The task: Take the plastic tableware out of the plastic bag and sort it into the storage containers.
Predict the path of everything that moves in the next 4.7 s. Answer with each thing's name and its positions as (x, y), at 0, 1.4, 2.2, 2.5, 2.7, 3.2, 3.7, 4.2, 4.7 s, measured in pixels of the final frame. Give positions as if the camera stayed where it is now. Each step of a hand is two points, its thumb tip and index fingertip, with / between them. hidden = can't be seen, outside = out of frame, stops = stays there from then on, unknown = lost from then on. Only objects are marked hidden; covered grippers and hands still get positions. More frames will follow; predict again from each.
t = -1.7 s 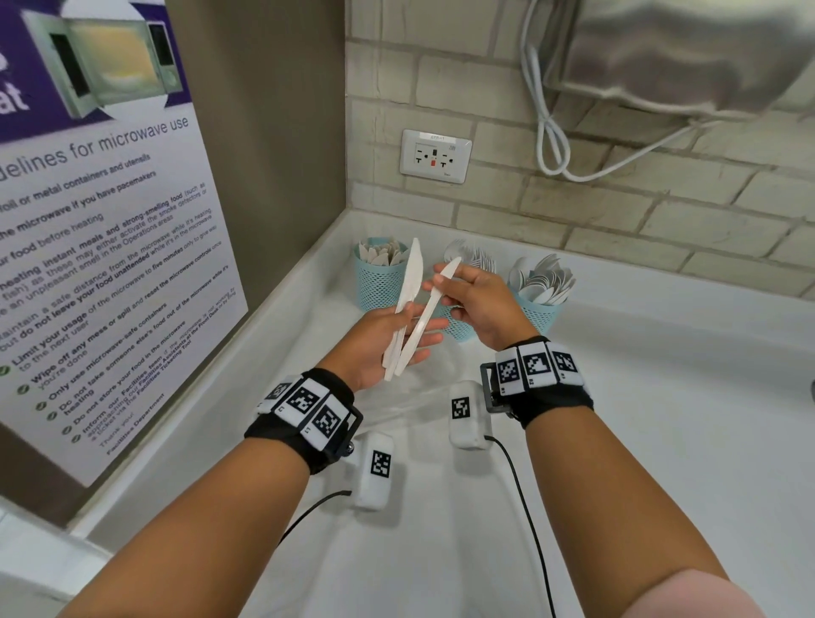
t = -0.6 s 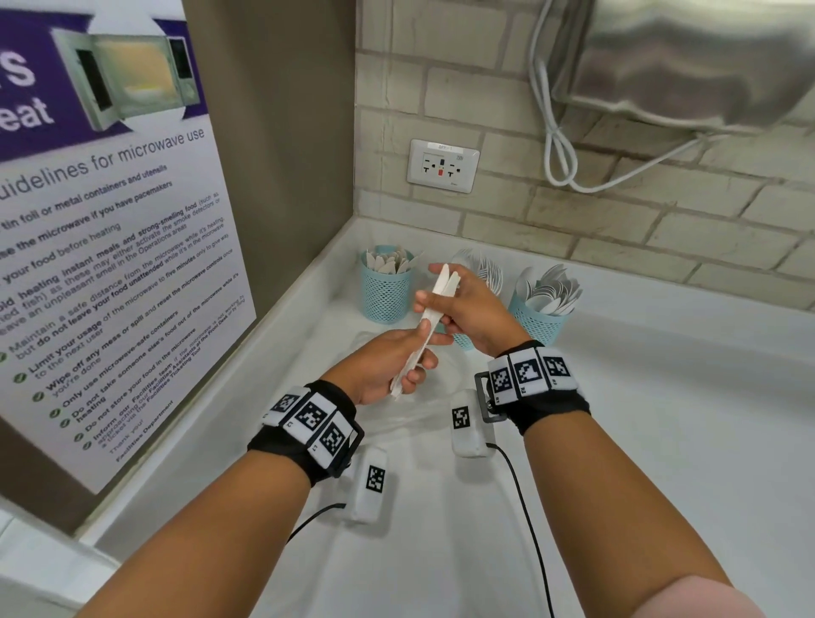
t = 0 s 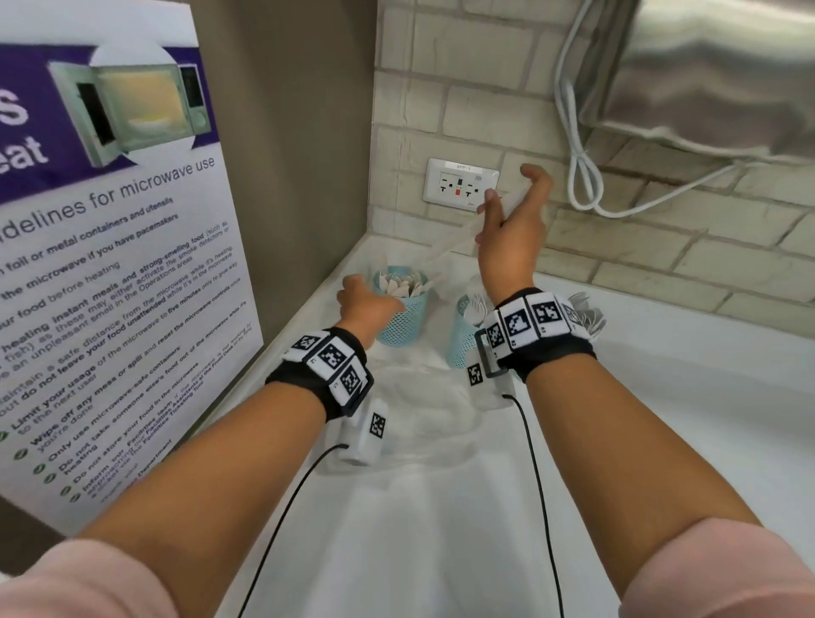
bunch of white plastic knives: (469, 232) (385, 281) (387, 278) (380, 279) (383, 277) (394, 284) (397, 281) stops
left hand: (402, 307)/(361, 281) (389, 299)/(381, 291) (409, 324)/(379, 296) (408, 321)/(376, 296) (412, 325)/(377, 296) (411, 324)/(377, 297) (415, 322)/(378, 297) (413, 327)/(376, 293) (424, 317)/(355, 277)
right hand: (494, 193)/(518, 174) (360, 291)/(416, 229) (372, 270)/(400, 239) (355, 271)/(411, 238) (364, 266)/(373, 262) (380, 257)/(424, 231) (394, 253)/(406, 241) (382, 257)/(428, 229) (456, 241)/(475, 221)

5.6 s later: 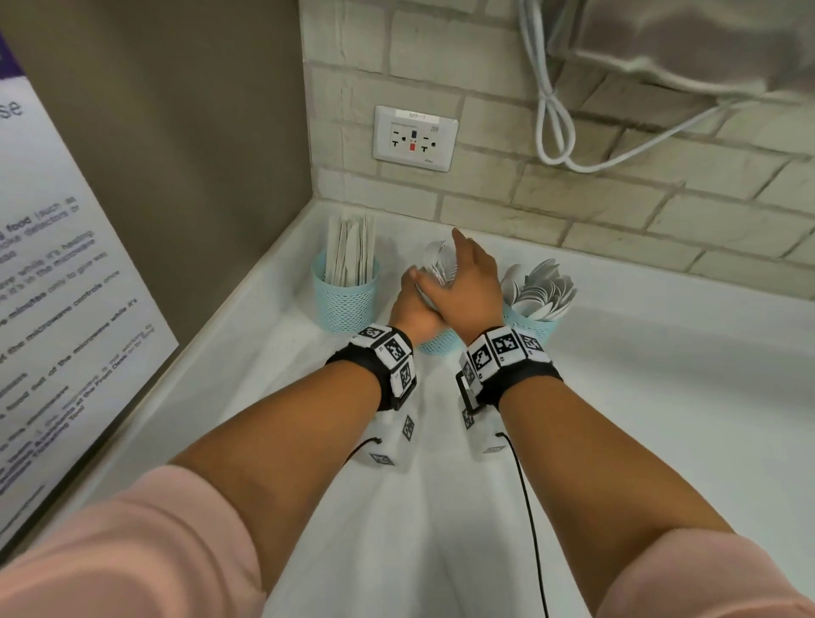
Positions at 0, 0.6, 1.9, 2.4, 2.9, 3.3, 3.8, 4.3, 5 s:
bunch of white plastic forks: (439, 261) (435, 272) (448, 277) (434, 277) (430, 275) (435, 277) (443, 275) stops
bunch of white plastic spoons: (539, 291) (539, 291) (539, 291) (539, 291) (539, 291) (539, 291) (539, 291) (536, 283) (527, 278)
left hand: (453, 320)/(422, 277) (469, 326)/(424, 285) (458, 329)/(422, 284) (451, 335)/(421, 282) (446, 334)/(413, 281) (446, 333)/(409, 285) (465, 332)/(429, 296) (543, 352)/(485, 299) (538, 342)/(504, 299)
right hand: (417, 269)/(459, 229) (432, 249)/(439, 237) (447, 256)/(440, 236) (428, 261)/(429, 251) (426, 244)/(423, 236) (424, 229)/(433, 222) (565, 224)/(581, 221) (502, 284)/(566, 246) (517, 267)/(526, 266)

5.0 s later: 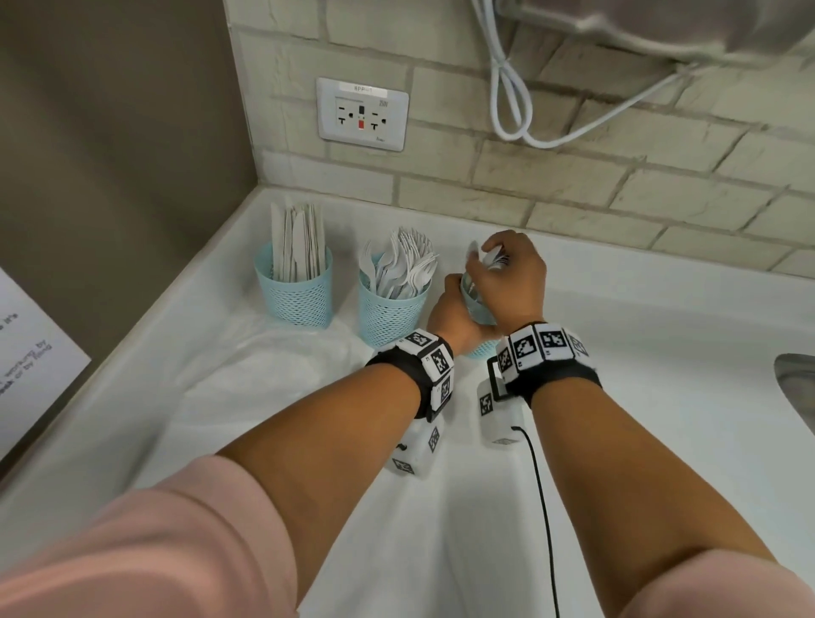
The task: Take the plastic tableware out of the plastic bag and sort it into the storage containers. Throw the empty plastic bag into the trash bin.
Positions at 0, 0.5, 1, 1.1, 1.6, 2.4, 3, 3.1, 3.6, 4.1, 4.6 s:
bunch of white plastic spoons: (488, 264) (483, 270) (483, 268) (493, 269) (478, 270) (490, 271) (522, 269) (504, 281) stops
clear plastic bag: (267, 376) (267, 376) (267, 376) (267, 376) (267, 376) (267, 376) (267, 376) (267, 376) (267, 376) (324, 408) (353, 424)
left hand: (502, 329)/(468, 286) (497, 327)/(464, 284) (493, 327)/(463, 285) (495, 328)/(463, 286) (501, 333)/(464, 285) (502, 337)/(464, 285) (417, 320)/(401, 348) (366, 308)/(355, 319) (230, 317)/(211, 327) (295, 304)/(342, 331) (328, 324)/(324, 353)
right hand: (476, 253)/(486, 251) (484, 237)/(481, 259) (473, 253)/(482, 244) (495, 238)/(503, 231) (463, 245)/(478, 247) (482, 248)/(488, 247) (462, 257)/(457, 257) (422, 279)/(424, 298) (336, 320)/(341, 334) (343, 311)/(331, 346) (391, 345)/(366, 392)

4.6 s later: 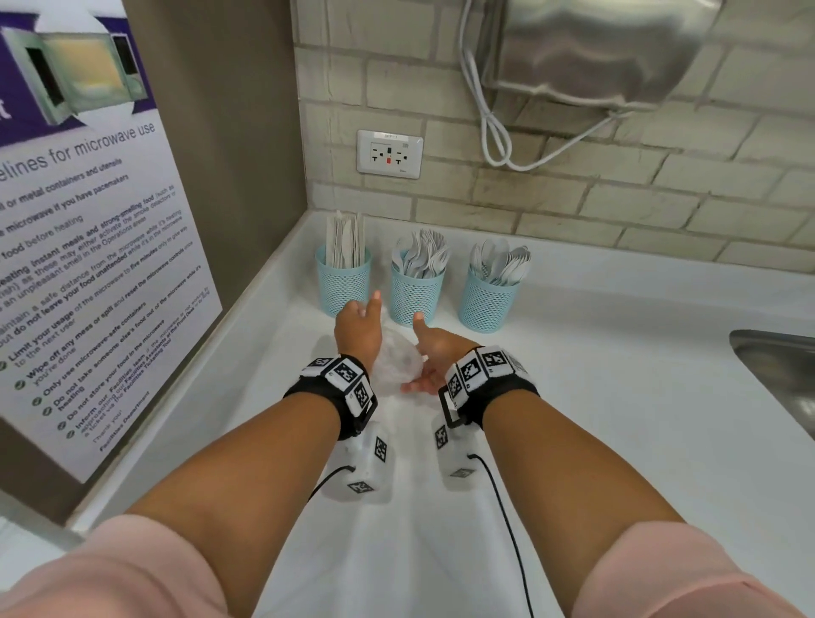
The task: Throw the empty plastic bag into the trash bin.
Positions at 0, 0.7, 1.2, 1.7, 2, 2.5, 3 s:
clear plastic bag: (397, 358) (418, 346) (418, 335) (428, 338) (428, 331) (422, 331) hidden
left hand: (375, 292)/(371, 315) (407, 299)/(403, 315) (402, 289)/(404, 310) (424, 290)/(420, 326) (420, 299)/(409, 312) (402, 279)/(394, 293) (407, 268)/(430, 295)
right hand: (420, 308)/(400, 351) (421, 303)/(402, 328) (436, 292)/(408, 327) (443, 279)/(415, 306) (435, 275)/(404, 319) (405, 289)/(384, 305) (431, 266)/(383, 300)

